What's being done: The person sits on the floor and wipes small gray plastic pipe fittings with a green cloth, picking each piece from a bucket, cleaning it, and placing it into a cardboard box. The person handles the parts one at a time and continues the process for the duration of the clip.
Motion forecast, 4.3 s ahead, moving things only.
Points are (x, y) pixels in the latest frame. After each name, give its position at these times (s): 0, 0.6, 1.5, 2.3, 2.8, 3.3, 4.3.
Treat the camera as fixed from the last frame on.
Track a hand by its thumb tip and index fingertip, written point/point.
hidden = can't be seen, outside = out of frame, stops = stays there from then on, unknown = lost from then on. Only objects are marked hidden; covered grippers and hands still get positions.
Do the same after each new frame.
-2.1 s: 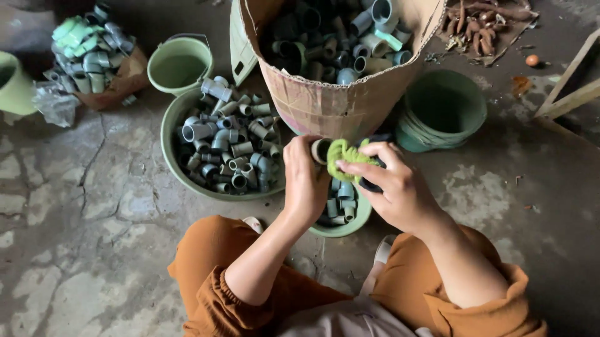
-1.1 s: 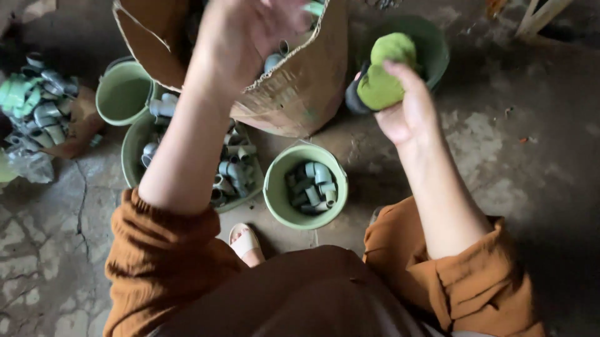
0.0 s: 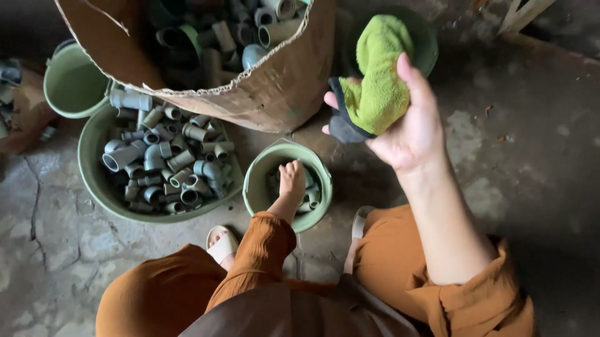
green cloth with dark trim: (377, 82) (356, 90) (245, 167) (214, 246) (201, 217) (209, 214) (269, 170)
large blue-gray pipe elbow: hidden (286, 157) (183, 167) (151, 166) (180, 161) (204, 158) (211, 215)
left hand: (297, 173)/(299, 159) (305, 159)/(291, 170) (129, 156)/(192, 159) (101, 169)/(158, 138) (148, 169)/(183, 153) (173, 165)/(229, 160) (178, 183)/(242, 207)
right hand: (404, 61)/(363, 60) (363, 77)/(369, 62) (266, 182)/(241, 181) (198, 238)/(201, 223) (205, 248)/(194, 248) (235, 239)/(198, 244) (260, 190)/(280, 191)

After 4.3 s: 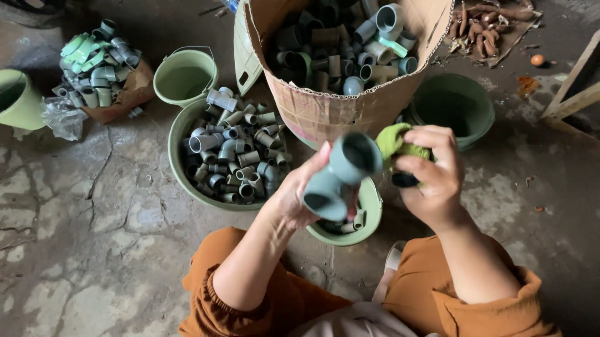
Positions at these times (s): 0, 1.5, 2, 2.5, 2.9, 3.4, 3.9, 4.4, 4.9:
green cloth with dark trim: (399, 150) (388, 177) (358, 160) (366, 153) (367, 158) (369, 177) (359, 179) (427, 157) (471, 125)
large blue-gray pipe elbow: (339, 176) (339, 147) (325, 150) (326, 156) (344, 171) (345, 178) (322, 161) (324, 159) (346, 79)
left hand: (326, 144)/(363, 176) (319, 143)/(327, 124) (324, 145)/(316, 135) (304, 134)/(314, 131) (333, 155)/(337, 140) (325, 173)/(338, 143) (320, 143)/(326, 139) (311, 137)/(328, 140) (336, 44)/(351, 53)
right hand: (390, 162)/(399, 170) (370, 170)/(372, 128) (357, 184)/(345, 173) (364, 190)/(364, 164) (369, 174)/(368, 146) (374, 175)/(361, 148) (339, 194)/(346, 158) (431, 140)/(420, 120) (487, 102)/(474, 103)

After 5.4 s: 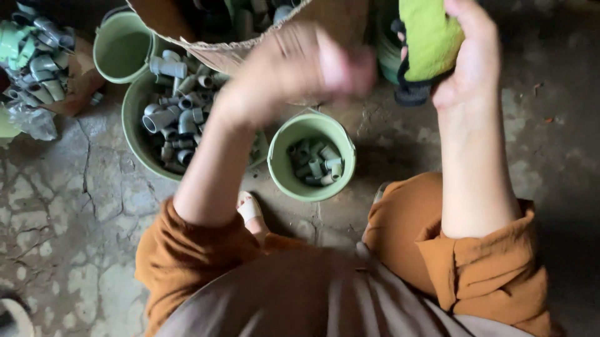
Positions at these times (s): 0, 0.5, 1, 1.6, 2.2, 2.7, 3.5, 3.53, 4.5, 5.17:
green cloth with dark trim: (427, 45) (413, 46) (393, 37) (250, 98) (232, 122) (247, 127) (248, 133) (254, 133) (258, 137) (256, 133)
gray-green straight pipe adapter: hidden hidden (328, 113) (287, 112) (203, 112) (219, 109) (231, 111) stops
left hand: (352, 77)/(350, 77) (340, 170)/(325, 167) (322, 122)/(321, 117) (250, 110)/(257, 90) (217, 130)/(188, 87) (230, 128)/(202, 94) (239, 129)/(214, 89) (240, 129)/(214, 89) (231, 121)/(217, 91) (235, 120)/(230, 102)
right hand: (447, 3)/(422, 6) (427, 9)/(413, 2) (383, 30)/(398, 13) (262, 136)/(229, 111) (240, 153)/(217, 124) (252, 140)/(241, 107) (253, 136)/(242, 99) (256, 134)/(248, 95) (255, 136)/(250, 92) (259, 145)/(242, 108)

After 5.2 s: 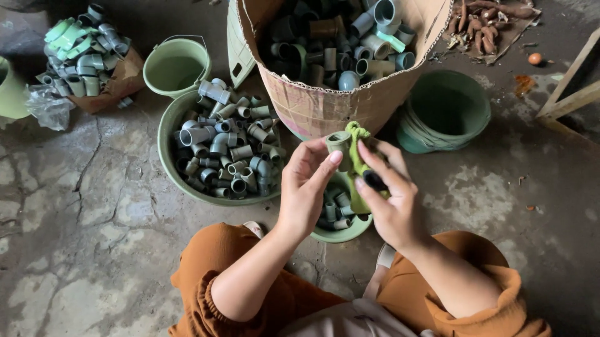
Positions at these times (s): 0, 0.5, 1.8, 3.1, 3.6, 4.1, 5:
green cloth with dark trim: (362, 168) (369, 195) (420, 144) (459, 127) (453, 128) (405, 114) (356, 148)
gray-green straight pipe adapter: (339, 149) (352, 167) (326, 148) hidden hidden hidden hidden
left hand: (344, 154)/(334, 139) (362, 177)/(353, 147) (329, 141)/(330, 139) (343, 219)/(339, 212) (349, 218)/(336, 218) (382, 137)/(381, 124) (334, 137)/(327, 115)
right hand: (358, 180)/(358, 146) (366, 169)/(361, 146) (423, 143)/(415, 126) (462, 118)/(461, 98) (454, 122)/(453, 97) (391, 137)/(390, 118) (351, 177)/(346, 158)

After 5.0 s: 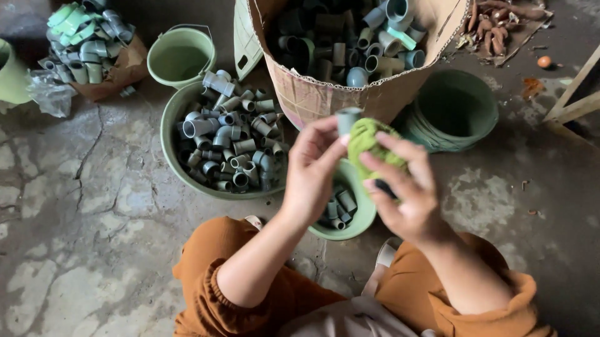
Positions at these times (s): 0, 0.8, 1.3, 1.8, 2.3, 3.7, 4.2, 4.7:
green cloth with dark trim: (373, 148) (377, 163) (369, 162) (362, 161) (362, 177) (428, 146) (442, 134) (459, 132)
gray straight pipe coupling: (348, 123) (360, 135) (353, 137) (348, 141) (349, 144) (332, 155) outside hidden
left hand: (350, 136)/(344, 113) (368, 145)/(356, 129) (359, 143)/(349, 132) (359, 145)/(344, 130) (366, 154)/(348, 127) (333, 147)/(343, 151) outside (353, 210)/(356, 214)
right hand: (366, 178)/(363, 158) (378, 160)/(385, 124) (367, 166)/(377, 127) (358, 173)/(367, 131) (359, 168)/(365, 133) (425, 129)/(429, 110) (445, 116)/(448, 99) (465, 113)/(470, 95)

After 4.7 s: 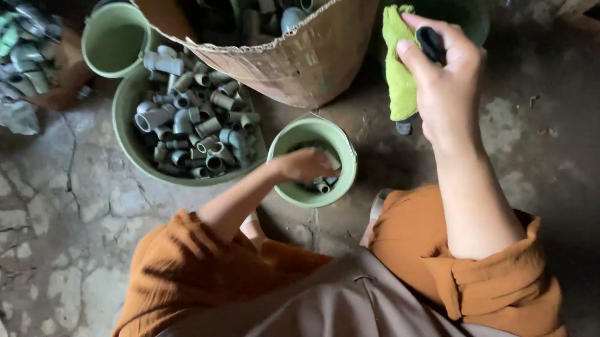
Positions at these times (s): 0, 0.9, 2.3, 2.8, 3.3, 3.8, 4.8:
green cloth with dark trim: (399, 67) (388, 74) (265, 145) (286, 163) (270, 159) (287, 153) (290, 167)
gray straight pipe coupling: hidden (350, 114) (242, 123) (253, 136) (252, 135) (264, 129) (252, 125)
left hand: (326, 171)/(332, 174) (346, 117)/(334, 116) (220, 115)/(250, 97) (253, 123)/(237, 81) (227, 109)/(233, 113) (238, 125)/(261, 112) (249, 126)/(250, 99)
right hand: (402, 41)/(405, 13) (388, 51)/(391, 24) (276, 160)/(259, 139) (271, 147)/(271, 120) (268, 176)/(261, 145) (273, 151)/(281, 117) (271, 162)/(276, 126)

